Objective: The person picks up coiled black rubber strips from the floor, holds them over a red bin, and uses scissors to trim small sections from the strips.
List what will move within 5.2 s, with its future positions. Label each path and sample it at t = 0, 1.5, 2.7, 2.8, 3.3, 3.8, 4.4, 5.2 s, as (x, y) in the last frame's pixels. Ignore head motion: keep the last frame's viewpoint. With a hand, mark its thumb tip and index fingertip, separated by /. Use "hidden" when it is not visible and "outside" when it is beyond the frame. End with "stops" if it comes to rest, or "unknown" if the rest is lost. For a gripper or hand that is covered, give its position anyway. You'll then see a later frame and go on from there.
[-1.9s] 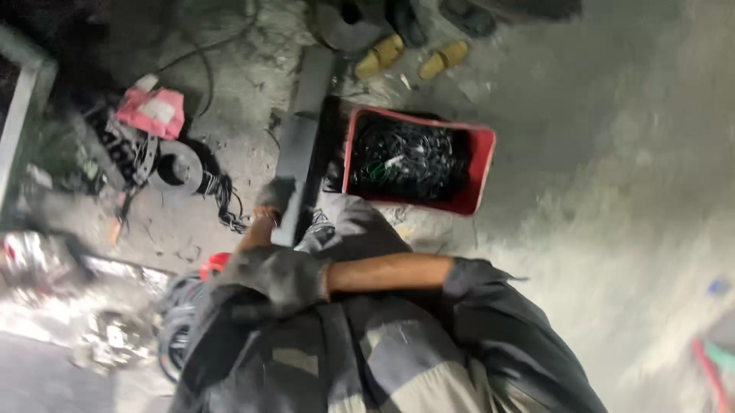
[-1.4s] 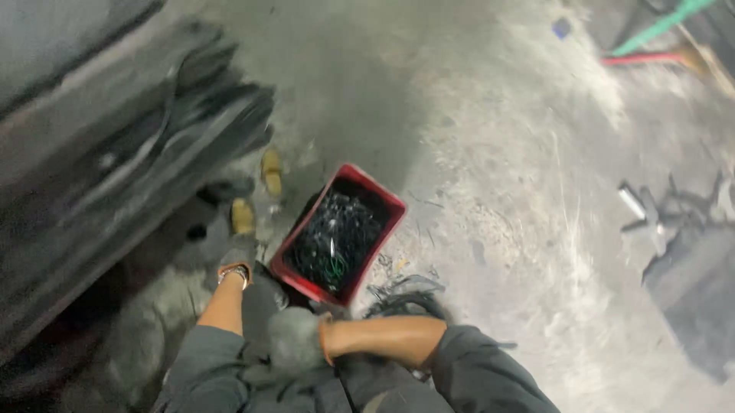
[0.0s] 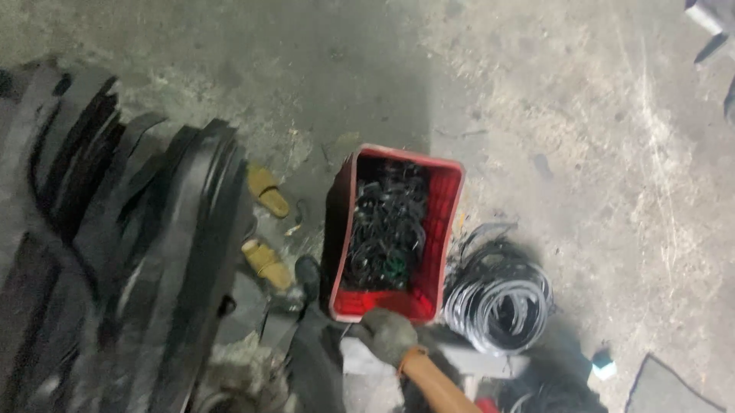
left hand: (355, 326)/(342, 321) (433, 248)/(424, 244) (393, 243)/(385, 232) (388, 247)/(381, 236) (396, 282)/(389, 275) (426, 289)/(425, 285) (437, 295)/(433, 291) (417, 300)/(420, 297)
right hand: (357, 329)/(368, 329) (459, 195)/(458, 175) (395, 249)/(401, 241) (390, 254)/(394, 245) (488, 246)/(491, 240) (502, 291)/(508, 299) (498, 309)/(507, 304) (590, 336)/(588, 332)

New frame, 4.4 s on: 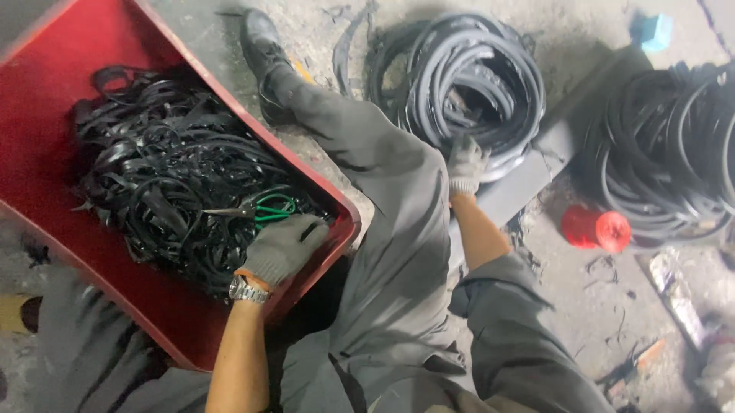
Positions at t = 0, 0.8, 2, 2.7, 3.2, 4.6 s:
black rubber ring: hidden (553, 83) (167, 240) (217, 225) (223, 236) (234, 256)
thin black rubber scrap: hidden (594, 27) (11, 176) (190, 164) (201, 175) (229, 225)
left hand: (324, 229)/(319, 225) (299, 267)/(305, 255) (215, 250)/(233, 232) (269, 242)/(275, 235) (245, 256)/(265, 247) (249, 256)/(292, 259)
right hand: (451, 148)/(458, 130) (633, 52)/(617, 52) (165, 218)/(162, 191) (273, 257)/(287, 251) (266, 256)/(282, 245) (256, 266)/(286, 252)

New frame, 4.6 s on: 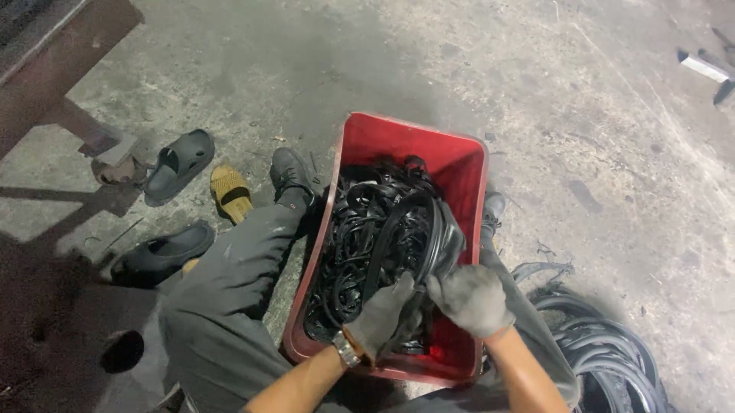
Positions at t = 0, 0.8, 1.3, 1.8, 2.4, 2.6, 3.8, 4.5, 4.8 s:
black rubber ring: (408, 266) (361, 286) (396, 259) (444, 276) (422, 265) (398, 262) (426, 266) (394, 266) (384, 266)
thin black rubber scrap: (451, 243) (492, 190) hidden hidden (455, 233) stops
left hand: (410, 275)/(421, 304) (334, 312)/(357, 339) (395, 292)/(408, 303) (420, 303)/(431, 302) (414, 260)/(420, 249) (417, 283)/(392, 264) (404, 299)/(407, 294) (402, 265)/(419, 271) (381, 244)/(398, 237)
right hand: (427, 279)/(448, 288) (505, 194)/(504, 200) (437, 228)/(419, 235) (500, 312)/(465, 304) (455, 278)/(435, 281) (411, 291)/(408, 297) (412, 278)/(434, 281) (409, 318)/(398, 305) (417, 303)/(410, 301)

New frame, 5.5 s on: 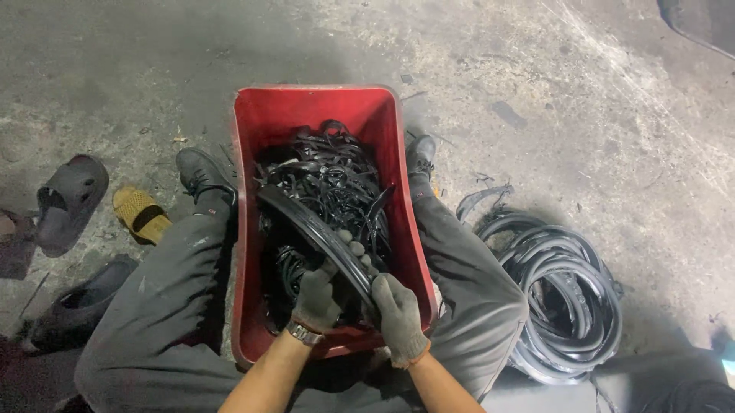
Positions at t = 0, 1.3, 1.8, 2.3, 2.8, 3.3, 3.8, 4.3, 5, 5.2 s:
black rubber ring: (324, 255) (324, 216) (352, 208) (341, 216) (364, 239) (346, 245) (339, 241) (358, 253) (360, 253) (340, 237)
left hand: (335, 246)/(346, 235) (348, 228)/(359, 199) (334, 201)/(350, 192) (345, 197)/(350, 182) (325, 206)/(326, 211) (281, 195)/(318, 174) (370, 244)/(374, 230) (303, 237)/(301, 239) (322, 214)/(337, 211) (314, 209)/(317, 202)
right hand: (379, 276)/(364, 294) (378, 258)/(369, 241) (430, 229)/(405, 246) (399, 252)/(382, 255) (428, 248)/(413, 252) (416, 278)/(396, 280) (398, 258)/(382, 263) (440, 269)/(424, 275) (446, 272)/(423, 278) (426, 274)/(407, 279)

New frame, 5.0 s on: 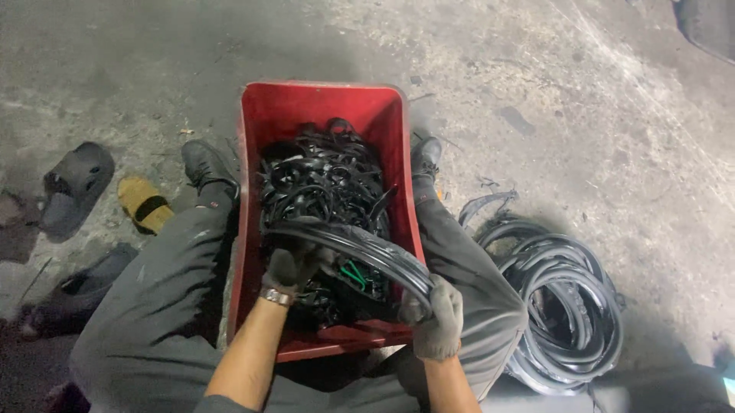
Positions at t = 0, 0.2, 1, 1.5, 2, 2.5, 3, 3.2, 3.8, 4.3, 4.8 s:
black rubber ring: (350, 266) (330, 251) (377, 247) (388, 240) (382, 221) (265, 232) (294, 212) (285, 215) (316, 224) (305, 222) (282, 190)
green-handled scissors: (347, 272) (347, 272) (347, 272) (347, 272) (347, 272) (347, 272) (352, 269) (354, 268) (391, 260) (373, 275) (359, 267)
left hand: (313, 226)/(329, 223) (304, 222)/(308, 214) (310, 281)/(311, 265) (319, 217)/(319, 209) (322, 193)/(312, 171) (277, 194)/(283, 195) (269, 196)/(294, 190) (255, 196)/(296, 195) (285, 175)/(320, 164) (265, 172)/(296, 162) (272, 171)/(312, 167)
right hand: (437, 288)/(414, 293) (416, 290)/(398, 293) (462, 256)/(444, 265) (485, 249)/(449, 267) (478, 232)/(446, 251) (351, 252)/(361, 249) (345, 269)/(351, 267) (361, 274)/(369, 273) (397, 264)/(386, 268) (383, 283)/(374, 280) (370, 283)/(377, 267)

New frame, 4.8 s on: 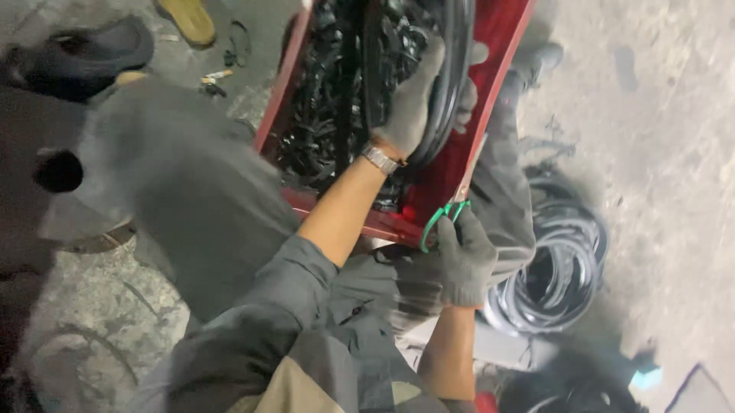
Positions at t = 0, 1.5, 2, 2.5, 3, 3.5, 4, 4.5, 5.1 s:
black rubber ring: (425, 69) (424, 83) (421, 85) (419, 84) (418, 82) (419, 82) (415, 86) (415, 86) (408, 96)
green-handled scissors: (452, 206) (437, 151) (432, 143) (431, 133) (431, 128) (435, 117) (439, 98) (448, 75) (453, 40)
left hand: (433, 36)/(479, 59) (437, 38)/(470, 67) (439, 36)/(465, 69) (438, 36)/(463, 65) (437, 34)/(461, 63) (432, 44)/(463, 75) (430, 46)/(462, 82) (432, 53)/(462, 82) (428, 68)/(450, 73)
right hand: (444, 222)/(455, 206) (416, 195)/(437, 179) (413, 186)/(431, 176) (413, 177)/(431, 168) (413, 174)/(432, 166) (419, 164)/(436, 164) (425, 152)/(438, 150) (435, 133)/(447, 129) (449, 101)/(456, 99)

